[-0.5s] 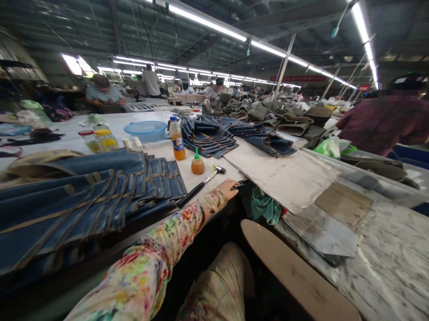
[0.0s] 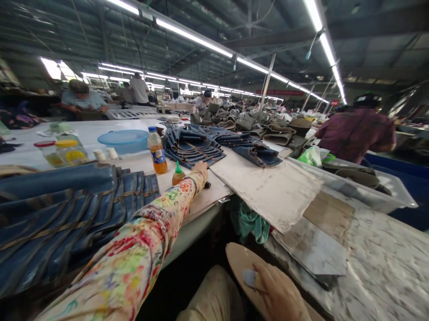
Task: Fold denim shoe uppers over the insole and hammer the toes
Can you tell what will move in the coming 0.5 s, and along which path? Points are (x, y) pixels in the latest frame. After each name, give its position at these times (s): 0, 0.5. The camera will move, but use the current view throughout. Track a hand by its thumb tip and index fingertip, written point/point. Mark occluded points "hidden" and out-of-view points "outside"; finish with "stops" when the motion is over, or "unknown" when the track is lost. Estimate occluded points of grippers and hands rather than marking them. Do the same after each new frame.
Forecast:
small translucent plastic cup: (250, 278) (227, 245)
left hand: (206, 172)/(208, 167) (217, 166)/(219, 158)
right hand: (255, 282)/(253, 267) (240, 244)/(234, 238)

